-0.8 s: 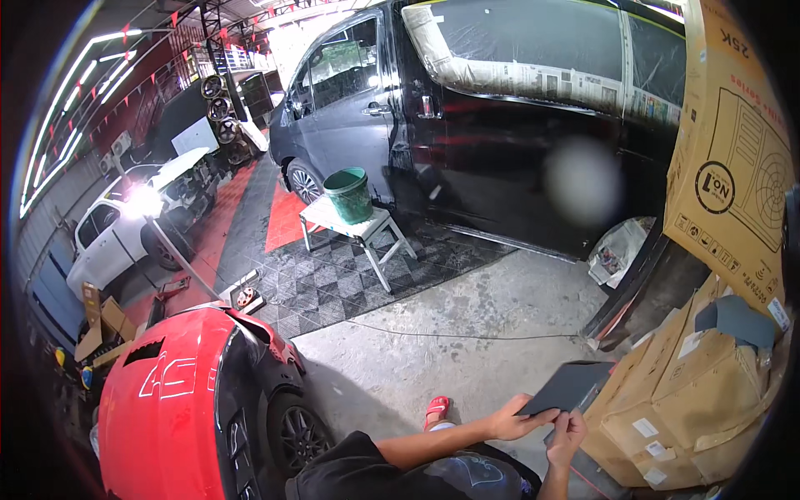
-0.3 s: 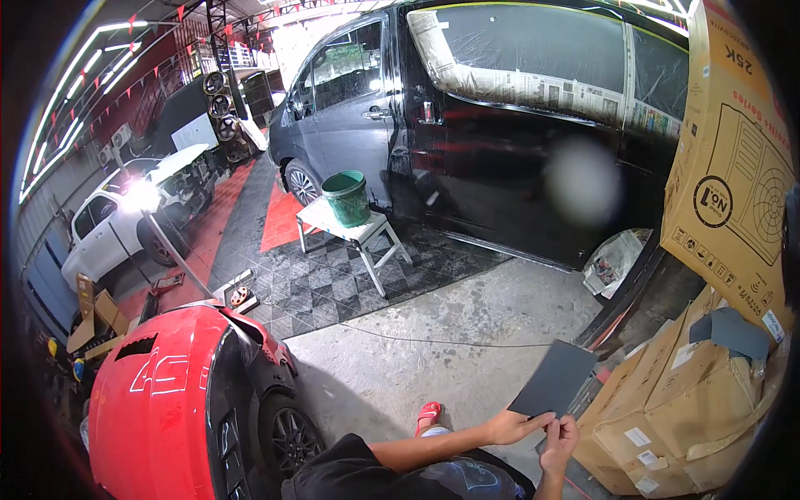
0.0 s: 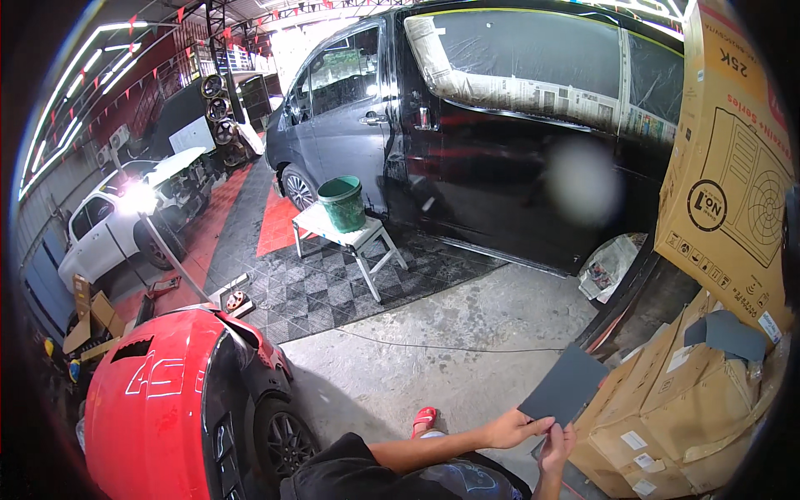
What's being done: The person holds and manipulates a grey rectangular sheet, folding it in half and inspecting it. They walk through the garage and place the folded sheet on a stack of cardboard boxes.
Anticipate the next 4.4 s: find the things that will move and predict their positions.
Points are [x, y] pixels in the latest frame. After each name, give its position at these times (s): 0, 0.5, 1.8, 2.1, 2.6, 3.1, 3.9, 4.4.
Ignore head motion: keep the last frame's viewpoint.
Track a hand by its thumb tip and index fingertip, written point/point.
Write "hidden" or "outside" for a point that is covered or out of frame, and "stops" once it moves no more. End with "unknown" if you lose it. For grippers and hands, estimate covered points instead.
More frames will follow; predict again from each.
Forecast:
left hand: [551, 419]/[549, 426] [551, 412]/[532, 431] [547, 424]/[547, 424] [544, 425]/[542, 430] [533, 404]/[520, 424] [525, 391]/[524, 416] [543, 426]/[539, 431] [542, 425]/[539, 430]
right hand: [558, 423]/[552, 427] [564, 424]/[556, 425] [552, 427]/[545, 434] [554, 427]/[545, 437] [554, 426]/[546, 442] [556, 426]/[548, 442] [546, 429]/[544, 441] [547, 433]/[542, 438]

